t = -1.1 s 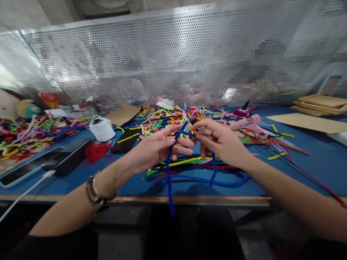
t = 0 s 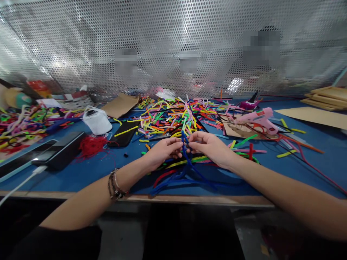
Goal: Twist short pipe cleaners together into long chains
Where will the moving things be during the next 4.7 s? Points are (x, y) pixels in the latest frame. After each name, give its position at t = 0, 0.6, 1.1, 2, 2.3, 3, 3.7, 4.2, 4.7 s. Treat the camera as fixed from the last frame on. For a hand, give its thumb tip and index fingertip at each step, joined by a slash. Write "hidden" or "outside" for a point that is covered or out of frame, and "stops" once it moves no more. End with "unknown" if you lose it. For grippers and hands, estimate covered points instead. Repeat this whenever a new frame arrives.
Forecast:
long dark blue pipe cleaner chain: (185, 148) (196, 154) hidden hidden hidden hidden hidden hidden hidden
dark blue pipe cleaner: hidden hidden hidden hidden (137, 118) (121, 118) (123, 118) (130, 120) (143, 115)
left hand: (186, 145)/(183, 146) (163, 120)/(163, 123) (173, 141)/(173, 143) (145, 120)/(150, 117) (137, 113)/(140, 108) (120, 103)/(120, 97) (122, 104)/(121, 98) (133, 110)/(132, 101) (144, 118)/(145, 110)
right hand: (188, 146)/(189, 144) (226, 116)/(223, 113) (193, 179)/(191, 186) (143, 106)/(144, 103) (142, 117)/(143, 114) unknown

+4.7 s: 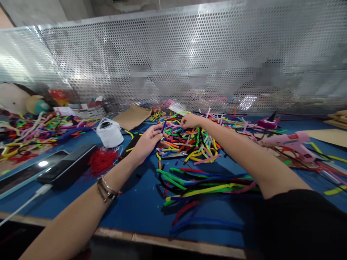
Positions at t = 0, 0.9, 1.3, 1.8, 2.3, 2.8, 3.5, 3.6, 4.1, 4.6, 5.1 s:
dark blue pipe cleaner: (161, 133) (166, 130) (168, 132) (169, 137) (176, 148) (158, 142) (107, 171) (107, 170) hidden hidden hidden
pink pipe cleaner: hidden hidden (177, 97) (187, 114) (208, 131) (234, 148) (238, 177) (238, 177) (241, 185) (231, 179) (238, 151)
blue pipe cleaner: hidden (179, 115) (172, 107) (183, 125) (191, 140) hidden hidden hidden hidden (232, 174) (267, 139)
left hand: (163, 135)/(164, 128) (164, 137)/(167, 129) (166, 137)/(169, 132) (170, 140)/(172, 137) (177, 147)/(180, 145) (162, 132)/(163, 124) (138, 139)/(144, 141) (137, 141)/(140, 143) (157, 146)/(159, 145) (170, 149)/(169, 150) (167, 133)/(169, 131)
right hand: (182, 131)/(182, 128) (178, 114)/(179, 115) (174, 104)/(176, 110) (182, 121)/(194, 128) (196, 140)/(200, 145) (222, 148)/(217, 154) (229, 167)/(219, 168) (229, 169)/(219, 170) (243, 200)/(213, 165) (231, 179)/(222, 179) (247, 141)/(233, 141)

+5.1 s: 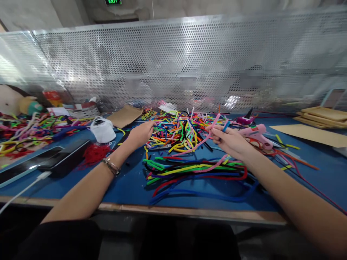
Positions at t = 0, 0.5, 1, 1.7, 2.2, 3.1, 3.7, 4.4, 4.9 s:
pink pipe cleaner: (206, 139) (187, 103) hidden hidden hidden hidden hidden hidden hidden
blue pipe cleaner: (225, 128) (195, 108) (188, 150) (182, 143) (182, 148) (185, 158) (188, 168) (165, 134) (157, 139)
left hand: (153, 127)/(155, 126) (152, 128)/(151, 130) (164, 133)/(162, 137) (176, 146)/(175, 149) (187, 153)/(187, 150) (185, 156)/(175, 164) (188, 162)/(178, 169) (164, 136)/(167, 137) (162, 133)/(160, 138)
right hand: (211, 130)/(204, 132) (194, 111)/(188, 107) (188, 151)/(185, 150) (189, 148)/(181, 146) (190, 154)/(180, 144) (190, 160)/(183, 162) (189, 163)/(188, 165) (182, 117)/(179, 110) (179, 116)/(180, 113)

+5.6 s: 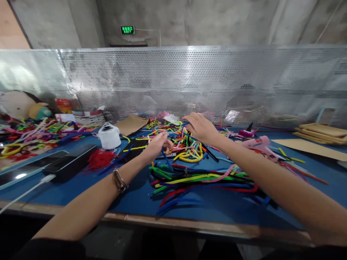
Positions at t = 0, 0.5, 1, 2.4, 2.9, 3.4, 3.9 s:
blue pipe cleaner: (166, 158) (178, 180) (174, 187) (175, 186) (206, 145) (196, 189) (188, 200)
blue pipe cleaner with bent tip: (185, 123) (227, 152) (212, 168) (229, 147) (216, 142) (223, 151) (224, 158)
left hand: (170, 134)/(169, 138) (190, 147)/(185, 156) (194, 153)/(188, 164) (196, 161)/(193, 171) (206, 144)/(200, 150) (219, 156)/(214, 168) (222, 163)/(214, 178)
right hand: (186, 125)/(182, 120) (193, 147)/(189, 143) (198, 164)/(193, 162) (206, 163)/(201, 165) (214, 142)/(216, 153) (225, 154)/(222, 164) (235, 162)/(225, 168)

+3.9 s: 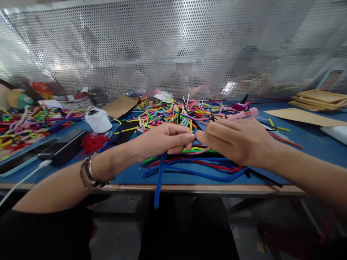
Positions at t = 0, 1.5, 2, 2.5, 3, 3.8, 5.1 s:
blue pipe cleaner: (161, 172) hidden (143, 176) (150, 162) hidden hidden (149, 188)
blue pipe cleaner with bent tip: (198, 133) (192, 132) (241, 114) (190, 142) (203, 161) (193, 152) (229, 132)
left hand: (195, 138)/(188, 152) (186, 138)/(180, 144) (184, 135)/(173, 152) (180, 142)/(171, 149) (187, 149)/(177, 155) (179, 149)/(177, 151) (187, 160)/(168, 176)
right hand: (205, 136)/(201, 142) (192, 129)/(205, 143) (197, 143)/(190, 150) (189, 145)/(194, 156) (191, 144)/(200, 156) (187, 154)/(193, 164) (200, 165)/(189, 158)

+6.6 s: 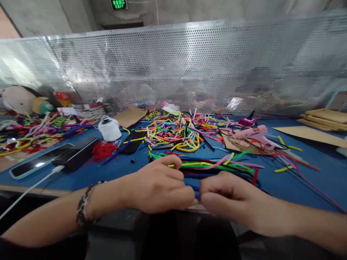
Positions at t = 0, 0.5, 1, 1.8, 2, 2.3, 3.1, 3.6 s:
blue pipe cleaner: (158, 209) (163, 201) (167, 195) (179, 179) (158, 185) (169, 180) (157, 186) (162, 187)
blue pipe cleaner with bent tip: (200, 196) (223, 176) (246, 156) (204, 171) (248, 139) (225, 144) (209, 190) (247, 147)
left hand: (191, 193)/(177, 203) (195, 204)/(178, 215) (197, 176)/(189, 212) (196, 168)/(188, 180) (200, 170)/(189, 193) (190, 170)/(179, 177) (195, 181)/(178, 192) (189, 179)/(175, 192)
right hand: (198, 198)/(215, 216) (208, 208)/(224, 228) (215, 194)/(209, 189) (201, 168)/(215, 183) (209, 172)/(202, 167) (200, 170)/(208, 177) (203, 180)/(206, 186) (203, 177)/(197, 174)

